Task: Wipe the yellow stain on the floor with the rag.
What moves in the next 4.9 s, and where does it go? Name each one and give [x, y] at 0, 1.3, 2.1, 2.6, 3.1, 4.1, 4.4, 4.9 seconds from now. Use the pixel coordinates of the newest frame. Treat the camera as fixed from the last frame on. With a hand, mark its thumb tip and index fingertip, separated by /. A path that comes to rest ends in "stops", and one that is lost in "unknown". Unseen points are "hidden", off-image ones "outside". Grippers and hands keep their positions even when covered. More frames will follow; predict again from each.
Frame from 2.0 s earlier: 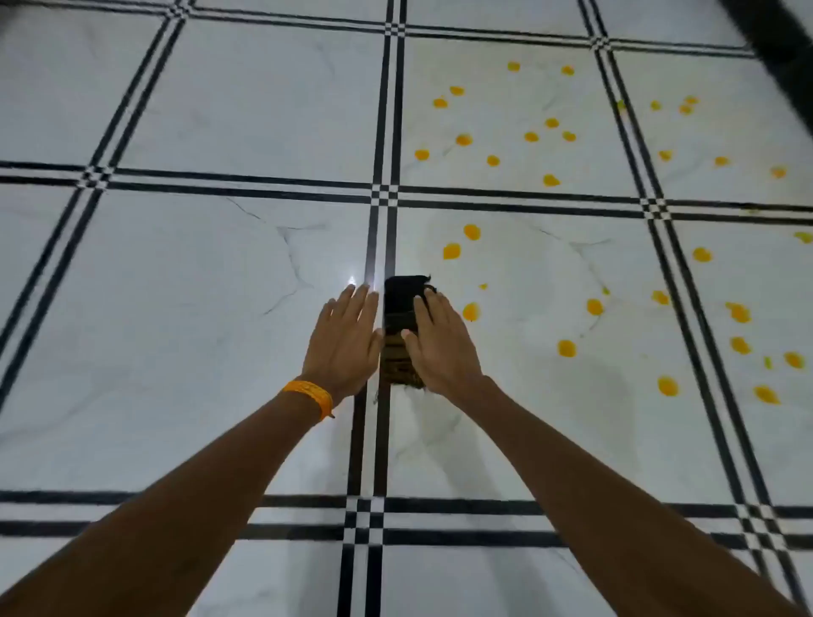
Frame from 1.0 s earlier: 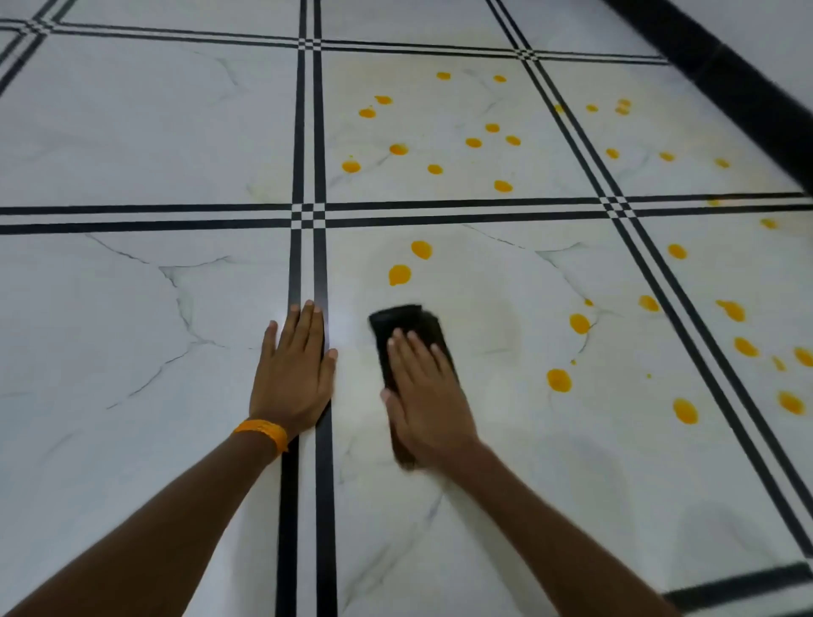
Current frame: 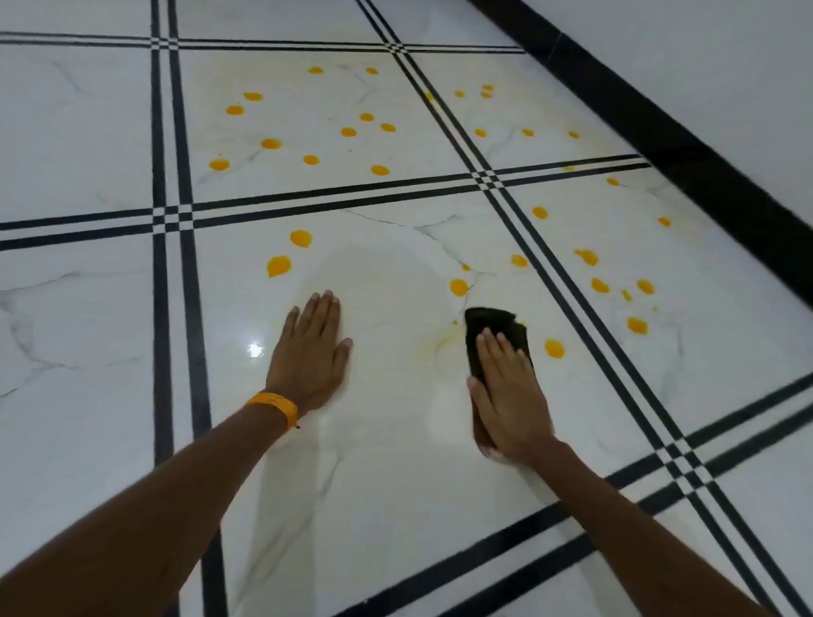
black and brown striped rag: [500, 379] [526, 370] [502, 382] [533, 385] [613, 303] [629, 334] [616, 342] [616, 338]
left hand: [342, 339]/[330, 300] [402, 319]/[387, 287] [423, 310]/[414, 274] [423, 310]/[414, 274] [423, 311]/[414, 278] [464, 294]/[454, 260] stops
right hand: [475, 374]/[486, 338] [498, 365]/[511, 333] [484, 387]/[484, 347] [518, 349]/[537, 324] [618, 320]/[608, 295] [621, 307]/[641, 298] [599, 325]/[610, 301] [595, 317]/[607, 293]

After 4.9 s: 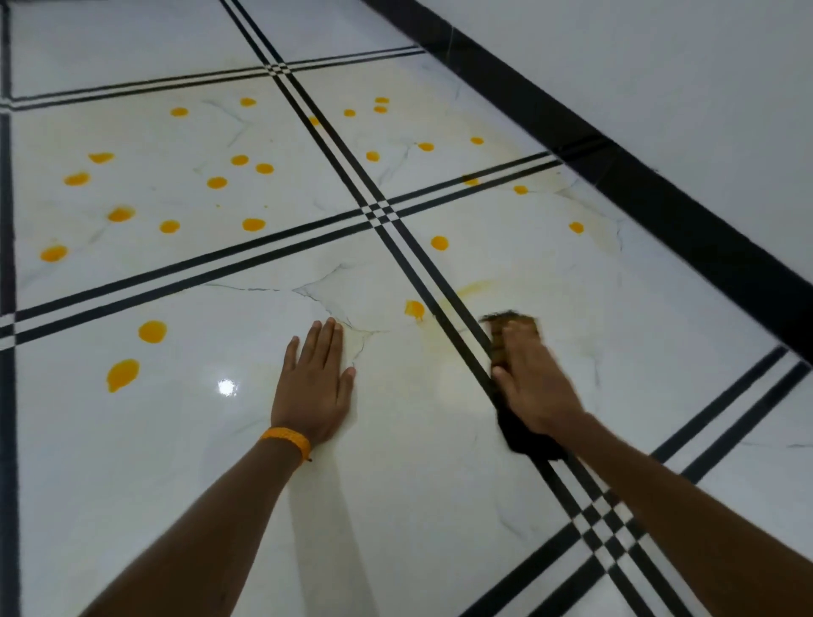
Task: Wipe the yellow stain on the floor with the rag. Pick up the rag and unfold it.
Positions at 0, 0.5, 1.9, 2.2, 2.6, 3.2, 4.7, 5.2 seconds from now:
black and brown striped rag: [523, 384] [534, 335] [495, 329] [587, 326] [599, 253] [510, 306] [558, 299] [546, 272]
left hand: [347, 366]/[334, 326] [357, 316]/[337, 284] [364, 315]/[345, 286] [434, 272]/[413, 245] [439, 265]/[423, 235] [438, 265]/[422, 236] [519, 261]/[519, 234] [540, 217]/[523, 211]
right hand: [496, 366]/[513, 330] [516, 316]/[535, 296] [474, 331]/[474, 299] [571, 307]/[589, 290] [586, 233]/[613, 223] [492, 301]/[493, 273] [555, 274]/[561, 267] [580, 208]/[571, 202]

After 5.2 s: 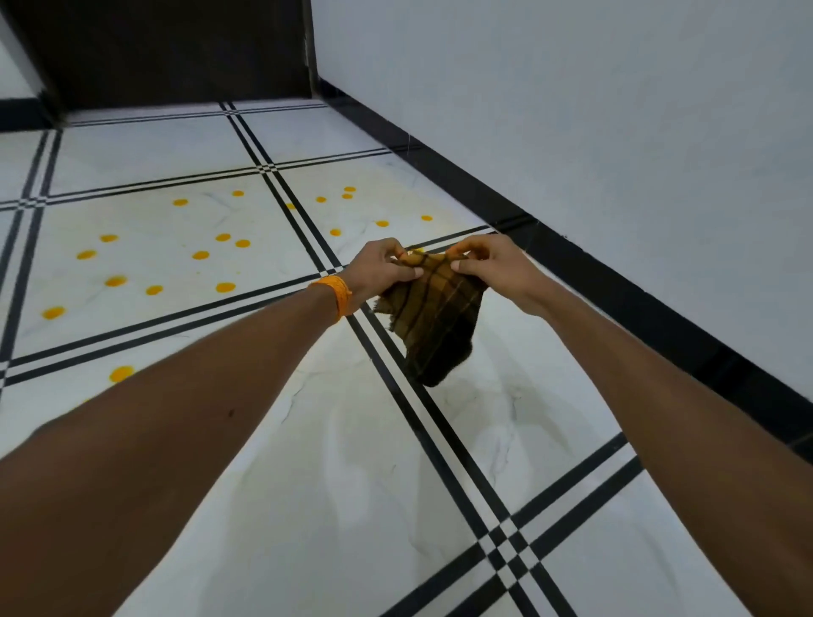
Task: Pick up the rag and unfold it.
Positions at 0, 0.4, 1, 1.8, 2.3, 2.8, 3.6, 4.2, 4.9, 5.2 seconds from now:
black and brown striped rag: [434, 312] [445, 300] [435, 321] [433, 335] [423, 323] [444, 264] [413, 295] [411, 279] [435, 273] [433, 251]
left hand: [423, 269]/[411, 265] [409, 282]/[409, 283] [413, 281]/[414, 258] [372, 251]/[379, 272] [391, 224]/[368, 211] [409, 255]/[435, 322] [413, 200]/[428, 233] [389, 224]/[379, 229] [377, 237]/[379, 219] [370, 200]/[374, 203]
right hand: [453, 262]/[448, 258] [463, 252]/[462, 249] [423, 278]/[424, 274] [419, 317]/[436, 303] [441, 257]/[419, 264] [459, 221]/[438, 226] [450, 246]/[429, 258] [457, 265]/[455, 230] [491, 241]/[490, 222] [495, 210]/[493, 223]

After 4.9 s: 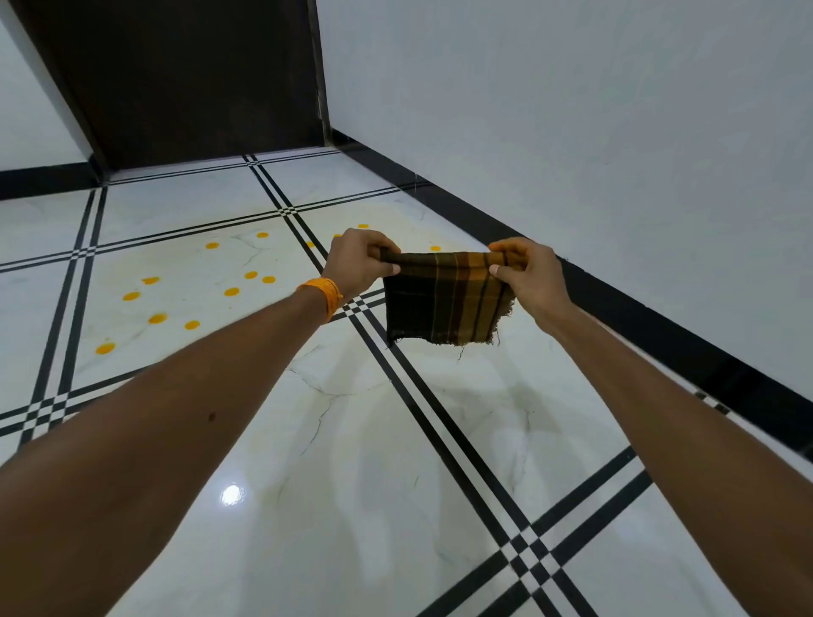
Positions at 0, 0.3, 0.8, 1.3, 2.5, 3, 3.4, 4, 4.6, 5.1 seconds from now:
black and brown striped rag: [446, 296] [443, 278] [453, 286] [442, 282] [449, 289] [430, 294] [411, 283] [378, 131] hidden hidden
left hand: [394, 267]/[395, 252] [387, 237]/[390, 239] [412, 259]/[407, 254] [397, 290]/[405, 264] [451, 291]/[460, 284] [431, 293]/[435, 261] [404, 286]/[407, 262] [352, 133]/[363, 104] unknown
right hand: [494, 266]/[492, 250] [495, 240]/[495, 251] [501, 261]/[484, 257] [489, 285]/[488, 262] [461, 231]/[460, 222] [430, 266]/[419, 279] [420, 269]/[411, 248] [388, 124]/[373, 91] unknown

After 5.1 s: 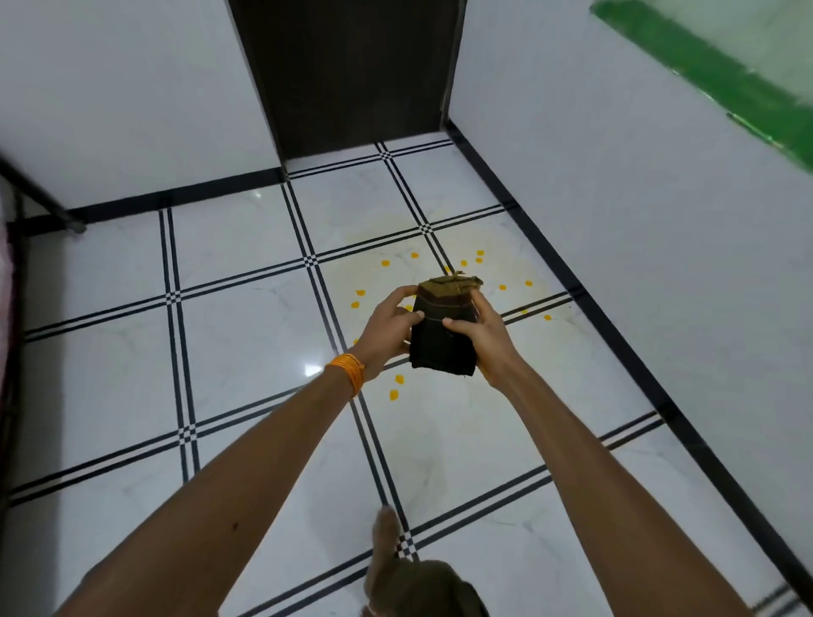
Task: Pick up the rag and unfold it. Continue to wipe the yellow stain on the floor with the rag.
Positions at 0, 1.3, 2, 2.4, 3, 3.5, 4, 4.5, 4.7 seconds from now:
black and brown striped rag: [445, 326] [358, 368] [365, 370] [383, 373] [375, 384] [409, 385] [397, 374] [365, 347] [363, 344]
left hand: [418, 314]/[427, 292] [326, 351]/[330, 341] [341, 333]/[343, 321] [342, 330]/[346, 317] [346, 330]/[351, 317] [347, 330]/[351, 317] [346, 330]/[351, 317] [331, 313]/[329, 299] [330, 311]/[331, 297]
right hand: [443, 324]/[446, 293] [354, 362]/[363, 357] [368, 359]/[378, 358] [374, 364]/[390, 359] [367, 380]/[381, 369] [398, 374]/[419, 373] [386, 361]/[409, 364] [352, 336]/[372, 333] [350, 340]/[368, 331]

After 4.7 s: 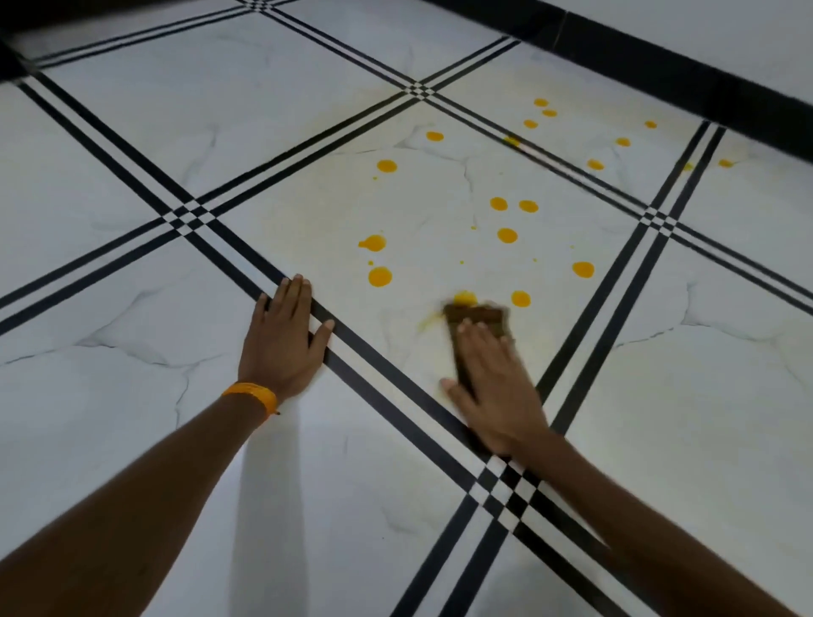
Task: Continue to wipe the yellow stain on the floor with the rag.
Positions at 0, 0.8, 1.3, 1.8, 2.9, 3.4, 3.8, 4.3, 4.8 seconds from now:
black and brown striped rag: [483, 366] [432, 357] [444, 290] [445, 253] [475, 347] [531, 335] [518, 339] [569, 320] [572, 269]
left hand: [327, 319]/[304, 282] [318, 317]/[304, 280] [317, 315]/[303, 279] [314, 316]/[303, 278] [314, 318]/[303, 282] [368, 320]/[347, 326] [375, 295]/[361, 282] [431, 250]/[411, 219] [433, 232]/[415, 206]
right hand: [448, 375]/[465, 327] [402, 374]/[412, 319] [403, 289]/[430, 256] [424, 249]/[432, 227] [456, 351]/[453, 310] [516, 338]/[508, 305] [489, 337]/[496, 302] [549, 319]/[547, 285] [559, 265]/[558, 241]

